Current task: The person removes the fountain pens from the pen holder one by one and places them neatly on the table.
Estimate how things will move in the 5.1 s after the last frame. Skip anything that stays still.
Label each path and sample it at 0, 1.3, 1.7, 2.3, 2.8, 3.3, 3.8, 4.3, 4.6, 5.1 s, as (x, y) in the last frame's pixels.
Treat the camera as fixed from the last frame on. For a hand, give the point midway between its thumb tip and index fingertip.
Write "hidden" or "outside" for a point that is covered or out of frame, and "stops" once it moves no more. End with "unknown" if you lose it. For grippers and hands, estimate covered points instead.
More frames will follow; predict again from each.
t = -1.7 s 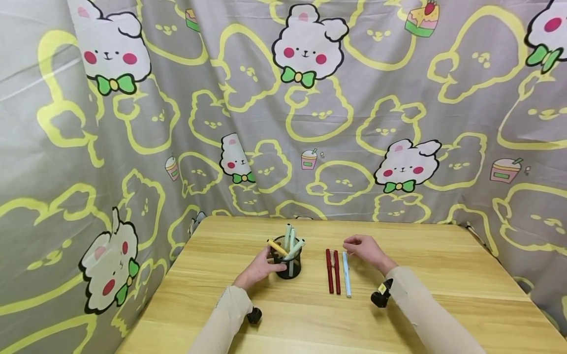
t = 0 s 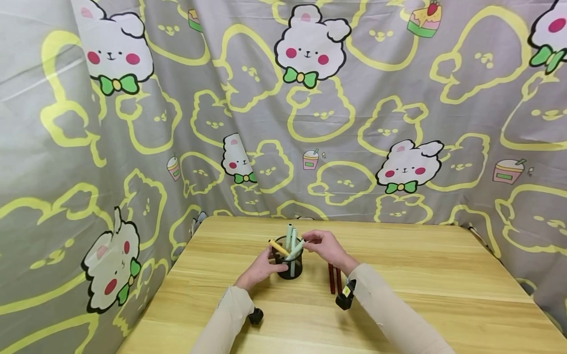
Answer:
pale green fountain pen: (295, 252) (301, 247) (307, 241) (320, 234) (336, 239) (350, 251) (359, 259) (362, 267) (361, 270) (359, 272)
right hand: (302, 243) (311, 233) (320, 224) (338, 214) (350, 217) (357, 226) (362, 233) (361, 240) (360, 244) (358, 247)

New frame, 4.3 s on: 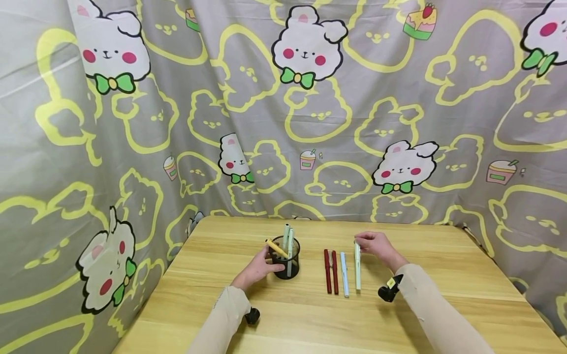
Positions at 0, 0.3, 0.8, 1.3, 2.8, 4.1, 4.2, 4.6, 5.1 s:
right hand: (357, 240) (356, 243) (355, 246) (353, 250) (354, 251) (305, 235) (302, 233) (297, 228) (294, 228)

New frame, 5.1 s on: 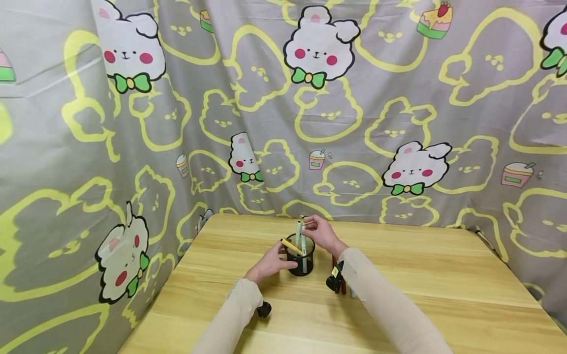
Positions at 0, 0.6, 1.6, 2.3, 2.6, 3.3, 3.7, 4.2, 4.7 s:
pale green fountain pen: (304, 249) (303, 250) (307, 244) (316, 231) (327, 227) (370, 233) (382, 251) (384, 268) (376, 272)
right hand: (303, 227) (304, 230) (310, 227) (327, 213) (340, 208) (382, 214) (389, 230) (385, 244) (377, 249)

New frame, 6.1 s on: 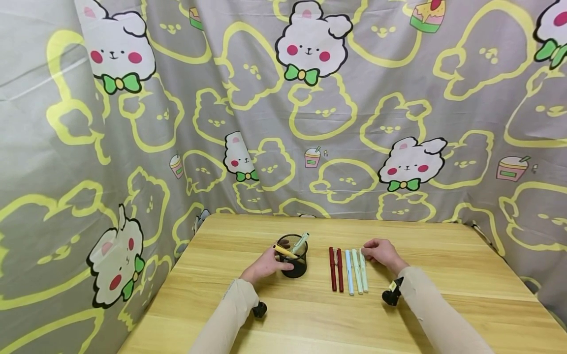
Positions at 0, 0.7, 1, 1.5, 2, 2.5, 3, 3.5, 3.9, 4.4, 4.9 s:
pale green fountain pen: (299, 245) (299, 245) (299, 245) (299, 245) (297, 245) (301, 239) (317, 230) (348, 229) (368, 234) (382, 254) (385, 266)
right hand: (365, 251) (353, 241) (332, 234) (308, 232) (304, 233) (314, 223) (333, 214) (365, 211) (380, 217) (386, 228) (384, 241)

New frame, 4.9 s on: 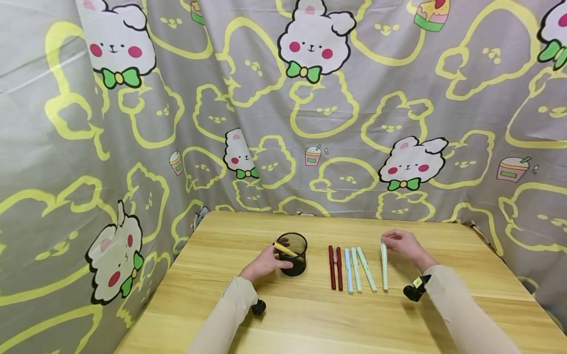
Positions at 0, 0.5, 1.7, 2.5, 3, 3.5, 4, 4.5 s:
pale green fountain pen: (384, 265) (378, 266) (373, 268) stops
right hand: (384, 240) (378, 244) (370, 247) (371, 244) (352, 237) (322, 237) (296, 244) (286, 247)

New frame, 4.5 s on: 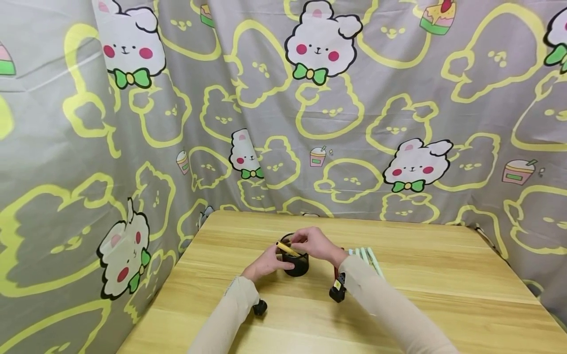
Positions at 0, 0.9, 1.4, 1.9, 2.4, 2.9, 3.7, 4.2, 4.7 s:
yellow fountain pen: (291, 251) (289, 251) (289, 250) (290, 250) (296, 245) (302, 235) (334, 216) (367, 228) (386, 242)
right hand: (291, 246) (286, 250) (284, 250) (284, 249) (294, 236) (303, 221) (343, 199) (369, 208) (388, 221)

